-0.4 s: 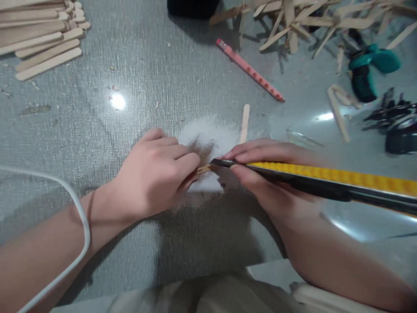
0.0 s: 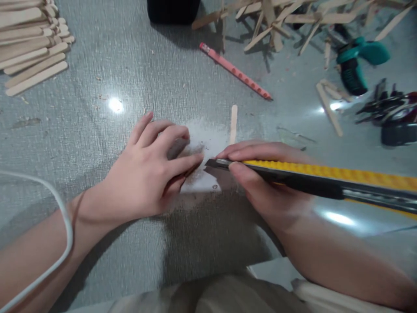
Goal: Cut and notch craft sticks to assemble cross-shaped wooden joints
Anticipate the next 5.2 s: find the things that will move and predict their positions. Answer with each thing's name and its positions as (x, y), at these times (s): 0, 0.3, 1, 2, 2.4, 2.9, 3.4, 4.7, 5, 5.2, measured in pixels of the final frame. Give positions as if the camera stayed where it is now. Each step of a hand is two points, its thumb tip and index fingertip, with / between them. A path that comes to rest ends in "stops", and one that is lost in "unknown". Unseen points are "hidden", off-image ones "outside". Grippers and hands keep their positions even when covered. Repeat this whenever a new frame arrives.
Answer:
yellow and black utility knife: (306, 178) (316, 188) (284, 195) (280, 233) (284, 191) (281, 222) (278, 226) hidden (278, 226) (280, 210)
notched wooden craft stick: (192, 164) (192, 157) (183, 171) (183, 170) (183, 170) (184, 171) (184, 171) (186, 173) stops
left hand: (184, 175)/(201, 158) (186, 184)/(199, 165) (191, 184)/(182, 167) (190, 179)/(183, 166) (190, 182)/(184, 165) (194, 182)/(184, 167) (192, 180)/(182, 166) (194, 176)/(181, 167) (192, 176)/(183, 166) (180, 167)/(170, 177)
right hand: (231, 162)/(227, 164) (235, 172)/(230, 175) (202, 181)/(199, 188) (194, 191)/(191, 196) (198, 179)/(197, 186) (200, 187)/(196, 192) (195, 189)/(192, 195) unknown

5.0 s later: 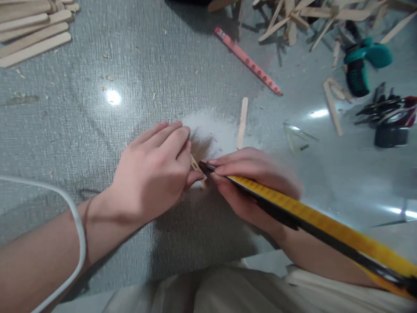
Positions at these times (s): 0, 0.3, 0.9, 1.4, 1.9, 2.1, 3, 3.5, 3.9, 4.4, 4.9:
yellow and black utility knife: hidden (300, 200) (294, 226) (301, 202) (309, 197) (310, 194) (336, 169) (338, 171) hidden (335, 161) (345, 159)
left hand: (201, 166)/(190, 157) (188, 157)/(177, 167) (190, 152)/(176, 169) (190, 153)/(176, 166) (190, 154)/(178, 164) (190, 153)/(176, 168) (195, 159)/(178, 167) (195, 158)/(177, 167) (194, 157)/(179, 167) (192, 157)/(179, 164) (192, 157)/(182, 160)
right hand: (212, 177)/(212, 180) (212, 173)/(213, 174) (211, 179)/(208, 183) (213, 175)/(210, 177) (214, 176)/(211, 176) (211, 175)/(210, 177) (213, 164)/(218, 172) (211, 166)/(216, 172) (219, 172)/(217, 178) (209, 163)/(210, 168) (215, 162)/(218, 170)

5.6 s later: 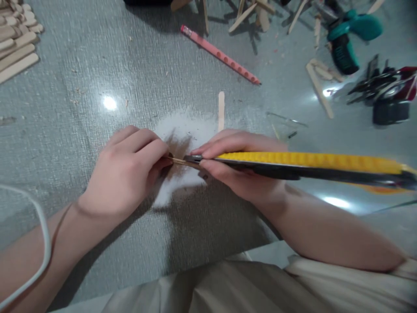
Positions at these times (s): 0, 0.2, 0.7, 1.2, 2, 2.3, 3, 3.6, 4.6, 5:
yellow and black utility knife: hidden hidden (303, 82) (233, 133) stops
notched wooden craft stick: (181, 162) (184, 161) (206, 188) (189, 168) (162, 136) (172, 143) (188, 159) (196, 173) (219, 183) (216, 191)
plain wooden craft stick: (221, 115) (221, 115) (221, 115) (221, 115) (242, 105) (212, 168) (206, 174) (212, 183) (268, 167) (264, 176)
left hand: (166, 155)/(165, 161) (171, 162)/(170, 165) (173, 197)/(184, 242) unknown
right hand: (198, 163)/(201, 165) (214, 145)/(216, 150) (211, 141)/(228, 123) (220, 132)/(225, 133) (250, 102)/(242, 111) (219, 172)/(206, 170) (205, 177)/(184, 178) (212, 186)/(186, 187) (238, 189)/(229, 172) (222, 193)/(224, 187)

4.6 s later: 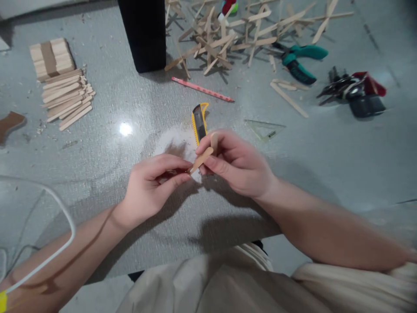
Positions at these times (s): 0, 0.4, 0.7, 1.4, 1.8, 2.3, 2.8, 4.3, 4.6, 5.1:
yellow and black utility knife: (201, 130) (201, 130) (201, 130) (201, 130) (201, 130) (201, 130) (201, 130) (201, 130) (201, 130) (221, 138)
notched wooden craft stick: (197, 163) (197, 169) (195, 176) (193, 169) (190, 170) (189, 177) (191, 166) (179, 155) (177, 159) (171, 146)
plain wooden craft stick: (213, 146) (216, 152) (213, 171) (229, 189) (224, 193) (216, 198) (230, 166) (226, 128) (225, 126) (224, 122)
left hand: (192, 177)/(194, 172) (190, 179)/(189, 184) (185, 174)/(183, 182) (172, 173)/(173, 169) (175, 171)/(175, 167) (173, 172)/(179, 175) (168, 168)/(172, 164) (180, 163)/(178, 160) (181, 166)/(176, 164) (169, 156)/(173, 154)
right hand: (202, 161)/(201, 155) (197, 166)/(199, 164) (195, 177)/(197, 181) (195, 178)/(195, 192) (197, 180)/(204, 200) (196, 186)/(189, 195) (203, 170)/(204, 165) (210, 135)/(204, 131) (209, 131)/(198, 125) (219, 135)/(212, 134)

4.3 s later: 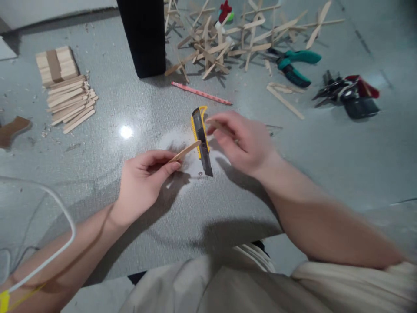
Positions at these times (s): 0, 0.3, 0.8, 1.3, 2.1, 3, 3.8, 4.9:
yellow and black utility knife: (202, 140) (202, 140) (219, 139) (205, 156) (199, 167) (209, 157) (205, 160) (201, 168)
notched wooden craft stick: (179, 156) (177, 160) (171, 147) (172, 144) (171, 153) (172, 152) (174, 153) (169, 160)
left hand: (180, 164)/(178, 161) (181, 167)/(176, 165) (169, 158)/(173, 156) (168, 156)/(172, 152) (173, 162)/(173, 161) (176, 164)/(177, 158) (176, 163)/(176, 159) (171, 171)/(168, 171)
right hand: (209, 138)/(203, 134) (208, 133)/(197, 128) (218, 137)/(210, 136) (199, 166)/(193, 159) (193, 174)/(188, 174) (203, 166)/(195, 144) (202, 167)/(192, 149) (195, 174)/(192, 157)

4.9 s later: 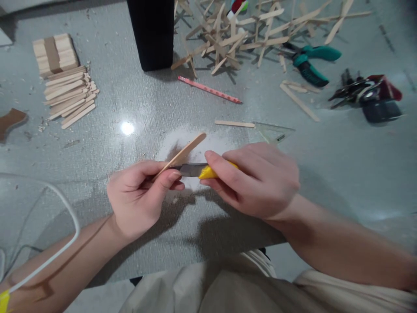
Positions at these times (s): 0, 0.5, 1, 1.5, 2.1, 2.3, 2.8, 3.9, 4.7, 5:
yellow and black utility knife: (210, 171) (210, 174) (209, 175) (208, 172) (210, 166) (211, 164) (245, 139) (260, 149) (220, 169) (219, 170)
notched wooden craft stick: (175, 161) (174, 162) (171, 162) (169, 160) (170, 156) (171, 154) (180, 153) (203, 173) (179, 154) (182, 155)
left hand: (177, 173)/(174, 173) (176, 174)/(173, 175) (176, 174)/(172, 177) (171, 170)/(171, 174) (171, 164)/(178, 165) (171, 161)/(178, 163) (177, 156)/(181, 166) (194, 182)/(202, 185) (181, 166)/(172, 151) (182, 168)/(178, 154)
right hand: (203, 177)/(200, 159) (203, 177)/(201, 162) (202, 177)/(201, 164) (200, 177)/(203, 163) (203, 170)/(205, 156) (203, 171)/(205, 155) (248, 146)/(232, 135) (216, 167)/(220, 170) (210, 177)/(212, 180) (210, 178)/(214, 183)

